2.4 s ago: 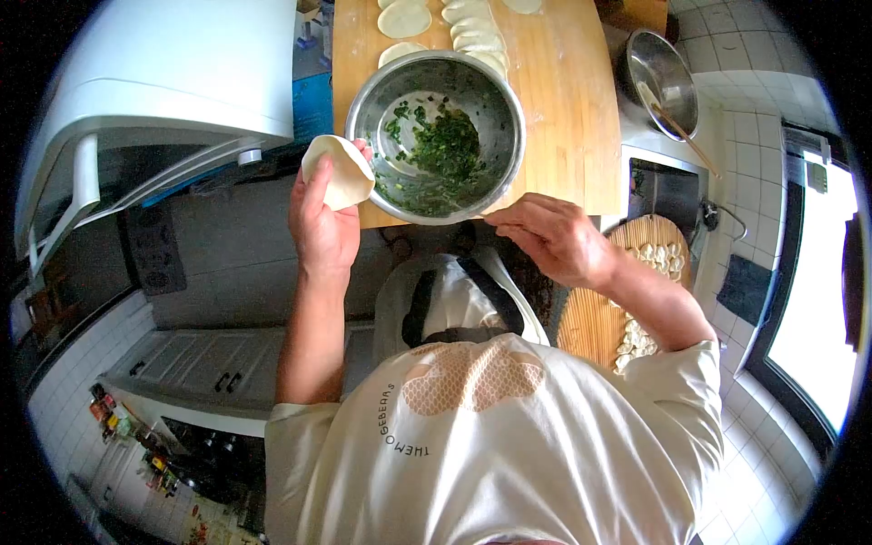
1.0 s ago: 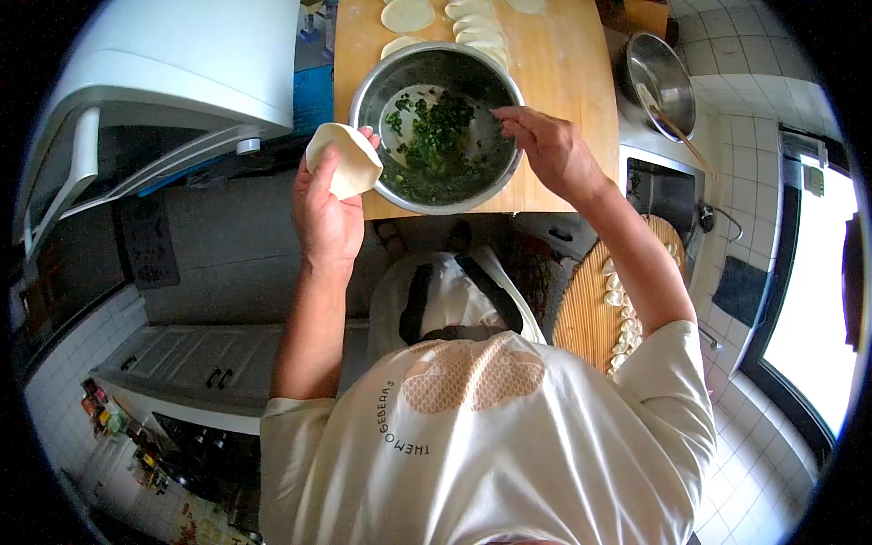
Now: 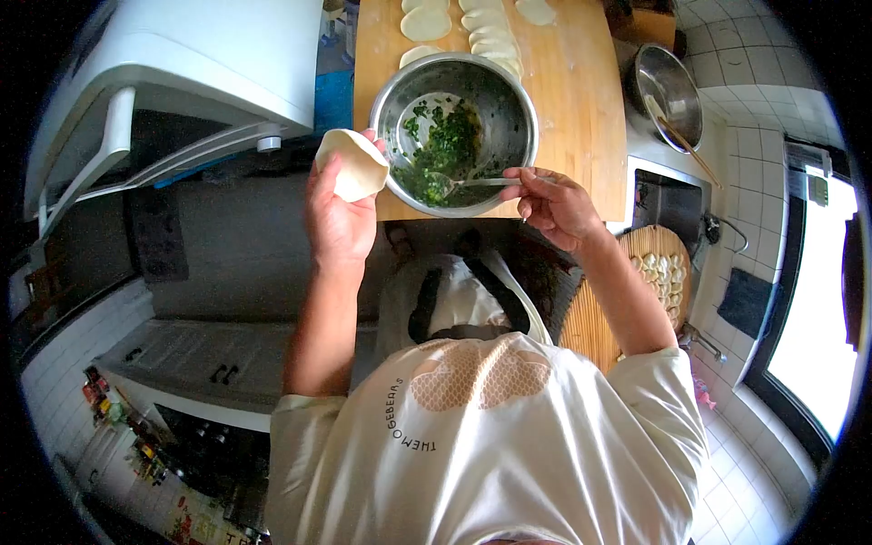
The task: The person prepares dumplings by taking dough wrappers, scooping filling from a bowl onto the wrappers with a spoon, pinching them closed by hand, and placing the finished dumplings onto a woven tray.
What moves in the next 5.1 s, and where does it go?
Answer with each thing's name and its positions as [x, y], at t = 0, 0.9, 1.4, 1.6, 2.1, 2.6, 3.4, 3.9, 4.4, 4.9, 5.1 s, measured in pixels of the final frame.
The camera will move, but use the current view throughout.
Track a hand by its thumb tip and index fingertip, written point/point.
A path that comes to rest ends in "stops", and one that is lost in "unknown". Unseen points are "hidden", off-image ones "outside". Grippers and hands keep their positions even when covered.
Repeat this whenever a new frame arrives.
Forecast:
round dough wrapper: [353, 163] [429, 134] [424, 133] [425, 133] [424, 133] [429, 133] [439, 153] [446, 160] [449, 156] [459, 151] [462, 152]
left hand: [330, 152]/[347, 134] [370, 115]/[423, 94] [364, 115]/[420, 97] [365, 115]/[423, 99] [366, 116]/[421, 100] [375, 114]/[427, 99] [378, 131]/[434, 112] [388, 132]/[440, 119] [389, 130]/[447, 121] [479, 165]/[469, 125] [487, 170]/[478, 131]
right hand: [528, 169]/[509, 176] [525, 205]/[508, 191] [521, 215]/[507, 200] [522, 216]/[508, 201] [532, 211]/[514, 199] [538, 212]/[516, 197] [496, 181]/[493, 165] [480, 158]/[486, 138] [487, 162]/[487, 137] [494, 152]/[496, 141] [497, 149]/[502, 128]

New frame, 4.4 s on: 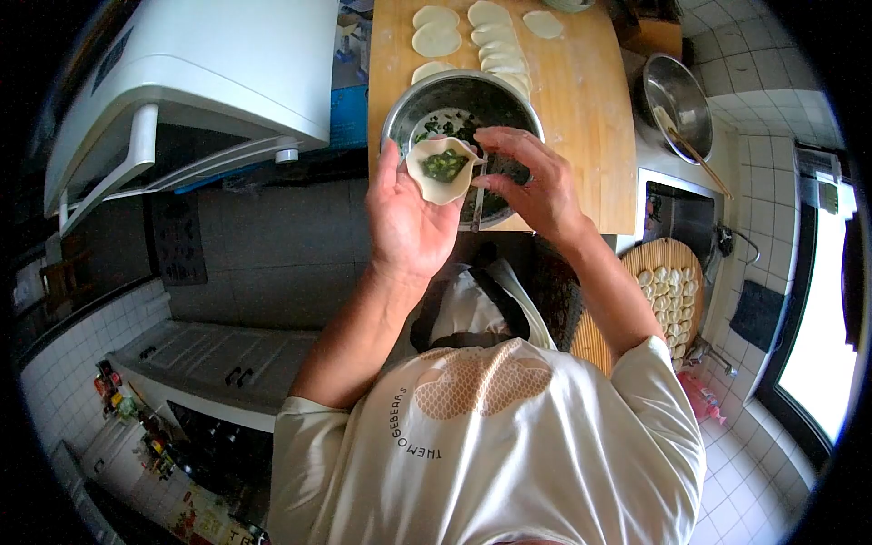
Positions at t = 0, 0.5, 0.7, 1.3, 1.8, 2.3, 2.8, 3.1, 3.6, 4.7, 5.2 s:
round dough wrapper: [443, 169] [451, 164] [454, 165] [447, 170] [475, 168] [480, 165] [493, 156] [502, 163] [510, 201] [519, 207] [610, 301]
left hand: [386, 145]/[440, 136] [467, 177]/[460, 139] [477, 182]/[468, 144] [477, 174]/[469, 151] [477, 172]/[479, 151] [478, 161]/[486, 143] [484, 120]/[496, 137] [506, 120]/[502, 138] [508, 161]/[505, 180] [475, 118]/[530, 138] [557, 135]/[568, 159]
right hand: [480, 174]/[479, 150] [487, 165]/[488, 153] [488, 161]/[492, 141] [477, 166]/[468, 152] [484, 230]/[456, 113] [489, 161]/[462, 110] [508, 127]/[458, 88] [516, 127]/[460, 84] [530, 172]/[474, 140] [510, 223]/[515, 186] [552, 231]/[552, 217]

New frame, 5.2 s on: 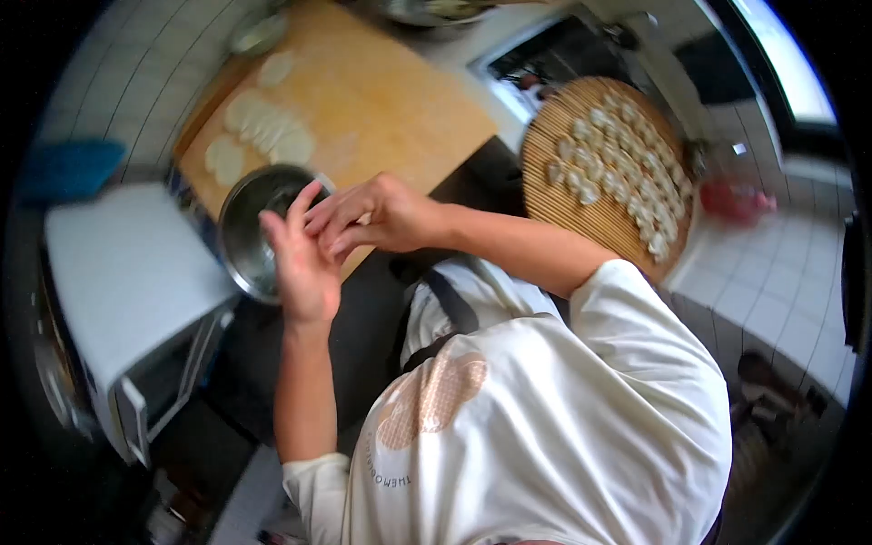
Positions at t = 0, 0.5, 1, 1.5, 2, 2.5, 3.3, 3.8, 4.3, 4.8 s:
metal spoon: [305, 275] [305, 275] [305, 275] [305, 275] [305, 275] [305, 275] [305, 275] [266, 249] [256, 239] [298, 242]
round dough wrapper: [509, 220] [606, 203] [604, 208] hidden hidden hidden hidden hidden hidden hidden
round dough wrapper: [277, 68] [277, 68] [277, 68] [277, 68] [253, 74] [243, 86] [202, 299] [234, 325] [247, 324] [247, 328]
left hand: [256, 215]/[321, 183] [370, 169]/[382, 150] [410, 178]/[416, 160] [314, 241]/[321, 214] [262, 338]/[262, 317] [242, 288]/[247, 262] [204, 300]/[204, 274] [214, 324]/[218, 298] [231, 322]/[233, 302] [228, 329]/[232, 307]
right hand: [340, 256]/[332, 246] [616, 196]/[611, 193] [613, 204]/[612, 206] [380, 104]/[385, 87] [245, 83]/[240, 79] [239, 65]/[246, 75] [208, 232]/[191, 225] [291, 244]/[287, 244] [281, 220]/[274, 214] [306, 216]/[314, 218]

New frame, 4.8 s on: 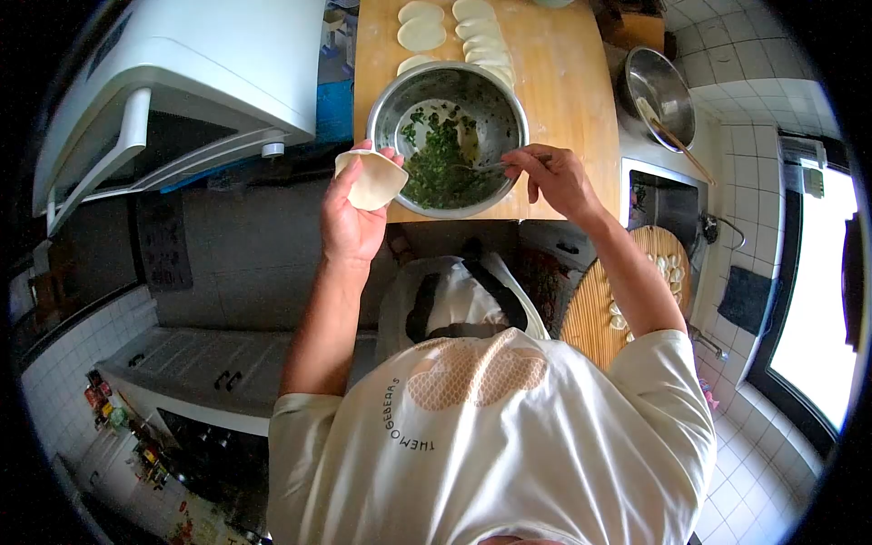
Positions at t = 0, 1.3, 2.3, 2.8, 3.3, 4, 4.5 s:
metal spoon: [496, 166] [483, 170] [496, 152] [485, 170] [508, 151] [481, 162] [502, 141]
round dough wrapper: [371, 178] [425, 151] [387, 158] [381, 159] [385, 157] [410, 145] [407, 146]
left hand: [353, 160]/[368, 145] [372, 129]/[428, 117] [330, 141]/[380, 126] [323, 142]/[376, 126] [328, 138]/[379, 124] [357, 123]/[408, 113] [350, 122]/[401, 111]
right hand: [515, 157]/[505, 160] [524, 207]/[516, 190] [519, 153]/[514, 146] [511, 160]/[497, 163] [564, 151]/[538, 150] [533, 194]/[514, 180] [532, 159]/[525, 144]

